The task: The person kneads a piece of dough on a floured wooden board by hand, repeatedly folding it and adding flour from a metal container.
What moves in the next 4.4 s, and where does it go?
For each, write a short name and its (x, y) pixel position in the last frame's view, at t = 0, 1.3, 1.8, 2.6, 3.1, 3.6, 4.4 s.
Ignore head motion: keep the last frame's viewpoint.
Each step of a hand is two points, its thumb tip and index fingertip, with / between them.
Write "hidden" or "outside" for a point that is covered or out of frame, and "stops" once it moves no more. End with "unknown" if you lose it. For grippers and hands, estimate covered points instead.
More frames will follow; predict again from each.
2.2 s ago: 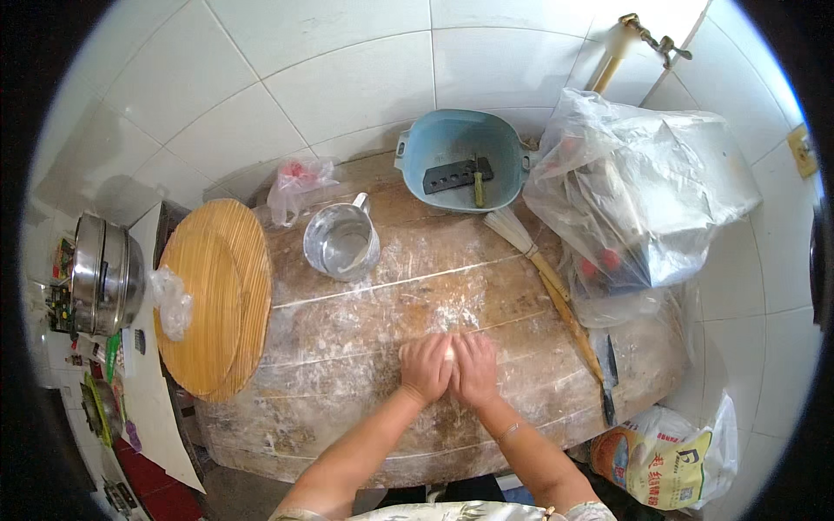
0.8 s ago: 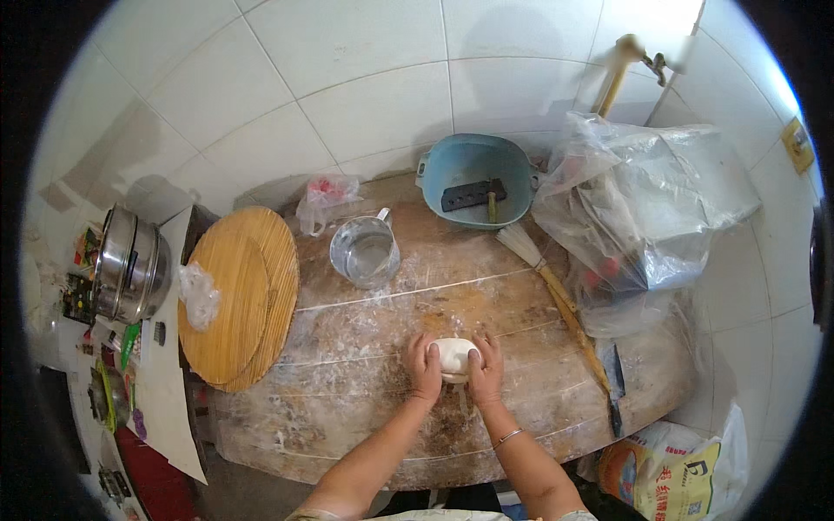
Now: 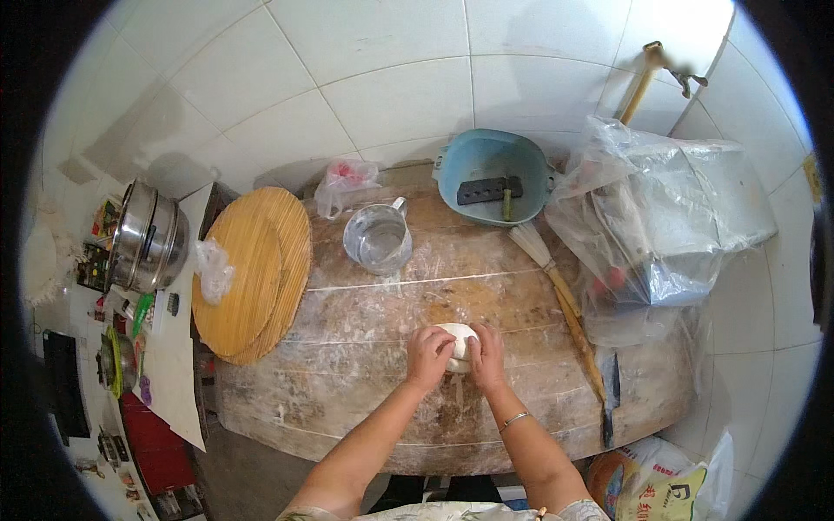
white dough lump: (456, 346) (435, 371) (413, 398) (413, 407) (426, 396) stops
left hand: (452, 346)/(451, 341) (420, 477)/(417, 473) (411, 412)/(416, 398) (420, 383)/(420, 375) (425, 378)/(426, 370) (417, 370)/(422, 360) (431, 388)/(432, 370)
right hand: (471, 340)/(473, 326) (450, 388)/(462, 370) (454, 407)/(462, 396) (435, 389)/(436, 387) (432, 376)/(432, 378) (426, 369)/(429, 364) (425, 386)/(432, 373)

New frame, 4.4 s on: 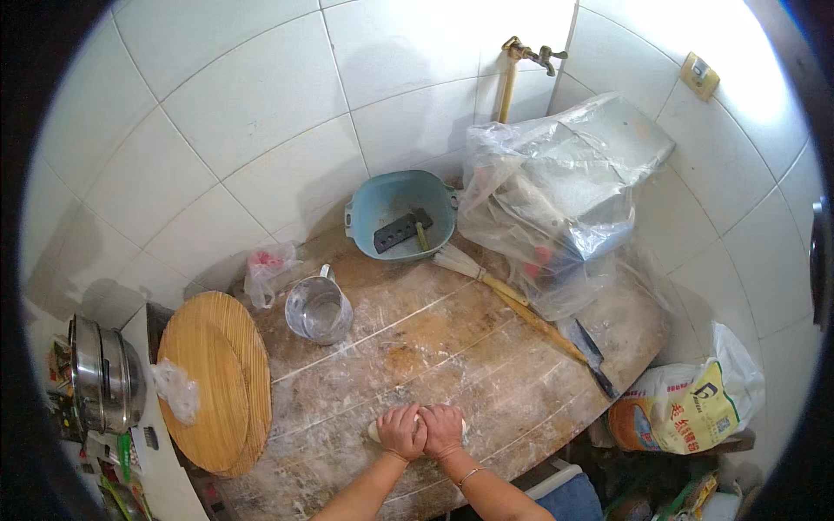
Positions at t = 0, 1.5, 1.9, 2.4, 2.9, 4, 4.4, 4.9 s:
white dough lump: (420, 431) (408, 440) (408, 417) (404, 437) (409, 405) (400, 403) (435, 415) (447, 460)
left hand: (425, 422)/(418, 406) (422, 459)/(392, 435) (399, 388)/(393, 385) (416, 459)/(390, 431) (393, 388)/(379, 378) (398, 365)/(392, 371) (419, 400)/(397, 402) (446, 458)/(429, 441)
right hand: (418, 423)/(419, 409) (407, 449)/(407, 434) (391, 392)/(397, 385) (407, 448)/(406, 426) (387, 388)/(392, 383) (400, 362)/(406, 364) (433, 378)/(438, 381) (431, 451)/(434, 432)

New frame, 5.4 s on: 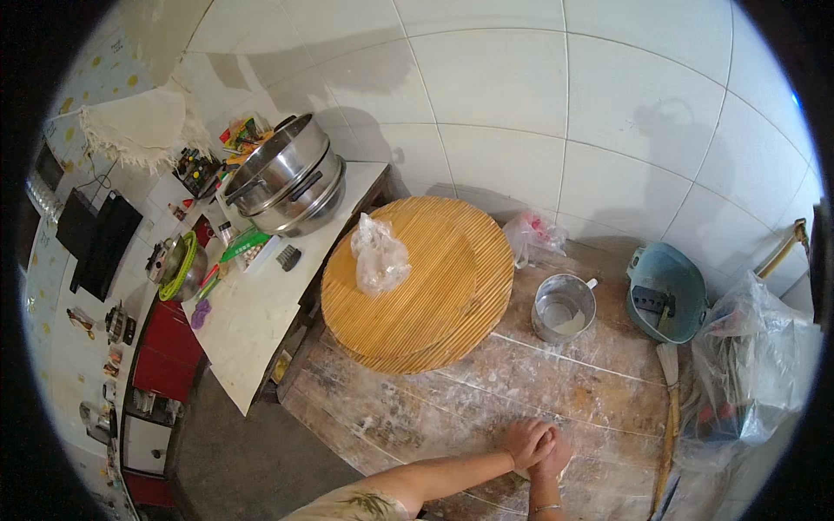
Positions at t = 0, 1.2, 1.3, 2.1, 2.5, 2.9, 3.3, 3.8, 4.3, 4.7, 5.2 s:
white dough lump: (537, 456) (533, 440) (546, 438) (500, 482) (520, 451) (516, 459) (519, 452) (533, 443) (520, 458) (507, 467) (534, 434)
left hand: (554, 441)/(553, 423) (560, 400)/(551, 402) (558, 403)/(549, 407) (502, 477)/(511, 466) (531, 435)/(536, 424) (532, 442)/(534, 432) (529, 447)/(538, 429) (534, 413)/(522, 420) (523, 456)/(523, 442) (516, 475)/(523, 451) (555, 403)/(545, 410)
right hand: (544, 428)/(546, 429) (576, 406)/(570, 414) (583, 412)/(575, 419) (507, 476)/(521, 464) (537, 441)/(546, 433) (531, 442)/(539, 434) (521, 445)/(535, 433) (575, 405)/(575, 406) (534, 452)/(540, 448) (510, 464)/(522, 453) (565, 411)/(559, 417)

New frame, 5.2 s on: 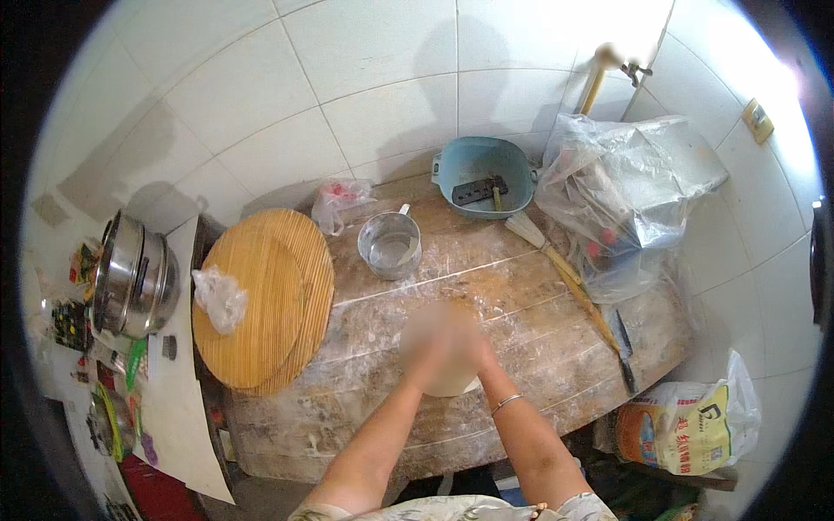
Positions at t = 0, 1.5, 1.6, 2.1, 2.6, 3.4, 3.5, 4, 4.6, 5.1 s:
white dough lump: (450, 365) (454, 391) (442, 400) (451, 374) (462, 373) (463, 361) (455, 366) (452, 384) (433, 381) (443, 385)
left hand: (446, 330)/(445, 340) (447, 376)/(446, 359) (443, 386)/(443, 372) (455, 373)/(445, 353) (441, 339)/(441, 337) (434, 338)/(430, 341) (447, 354)/(433, 349) (443, 348)/(444, 353) (423, 351)/(422, 355) (437, 352)/(434, 358)
right hand: (459, 331)/(461, 338) (468, 339)/(464, 357) (444, 372)/(453, 373) (441, 368)/(446, 355) (441, 339)/(447, 348) (442, 313)/(445, 320) (468, 302)/(465, 310) (458, 344)/(459, 348) (428, 359)/(433, 357) (440, 364)/(446, 363)

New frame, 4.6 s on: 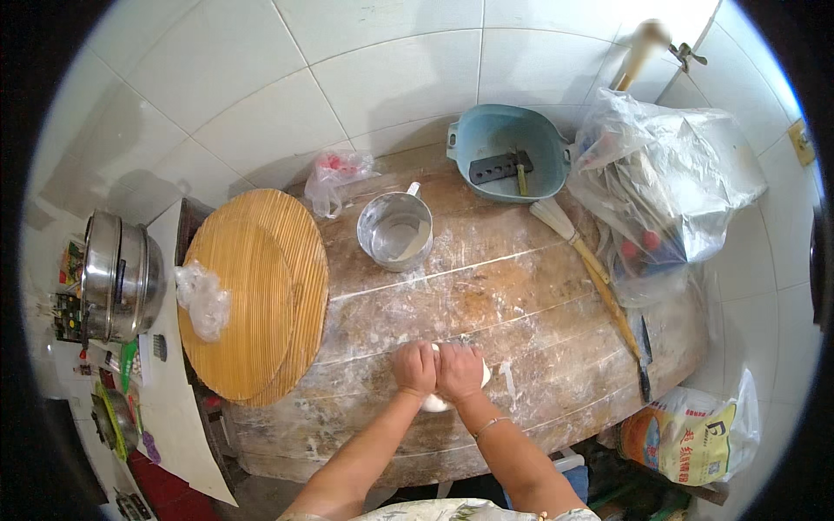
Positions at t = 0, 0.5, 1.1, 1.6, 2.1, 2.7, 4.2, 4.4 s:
white dough lump: (442, 380) (453, 385) (451, 375) (451, 393) (459, 369) (457, 371) (440, 408) (441, 390)
left hand: (431, 347)/(430, 350) (448, 351)/(444, 354) (447, 331)/(444, 330) (460, 384)/(458, 371) (464, 348)/(458, 343) (450, 335)/(447, 341) (442, 393)/(439, 377) (449, 384)/(442, 363)
right hand: (437, 355)/(442, 353) (451, 363)/(456, 360) (460, 337)/(460, 342) (466, 383)/(468, 374) (472, 345)/(473, 333) (483, 333)/(484, 337) (434, 396)/(440, 378) (436, 380)/(442, 363)

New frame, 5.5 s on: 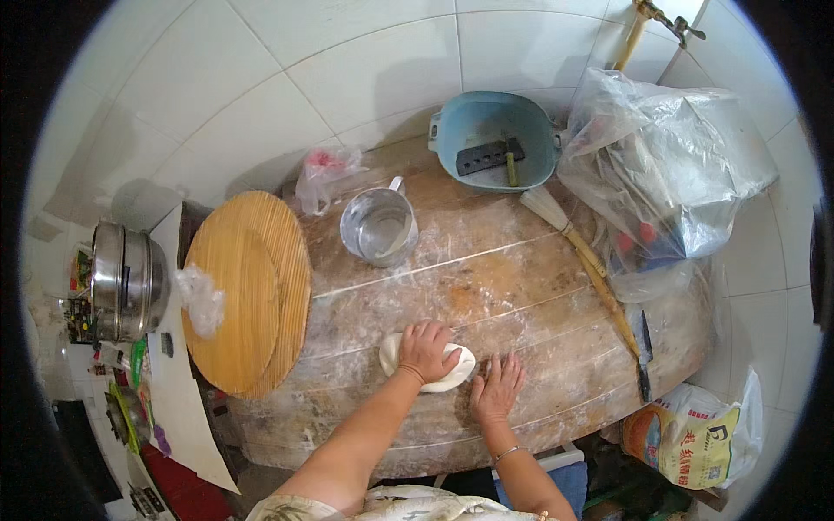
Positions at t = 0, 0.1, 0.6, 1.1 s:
white dough lump: (427, 362) (429, 354) (435, 343) (435, 355)
left hand: (457, 351)/(448, 332) (459, 332)/(450, 315) (434, 331)/(423, 314) (429, 340)/(414, 321)
right hand: (478, 377)/(497, 354) (478, 379)/(496, 355) (486, 366)/(497, 350) (470, 332)/(463, 331)

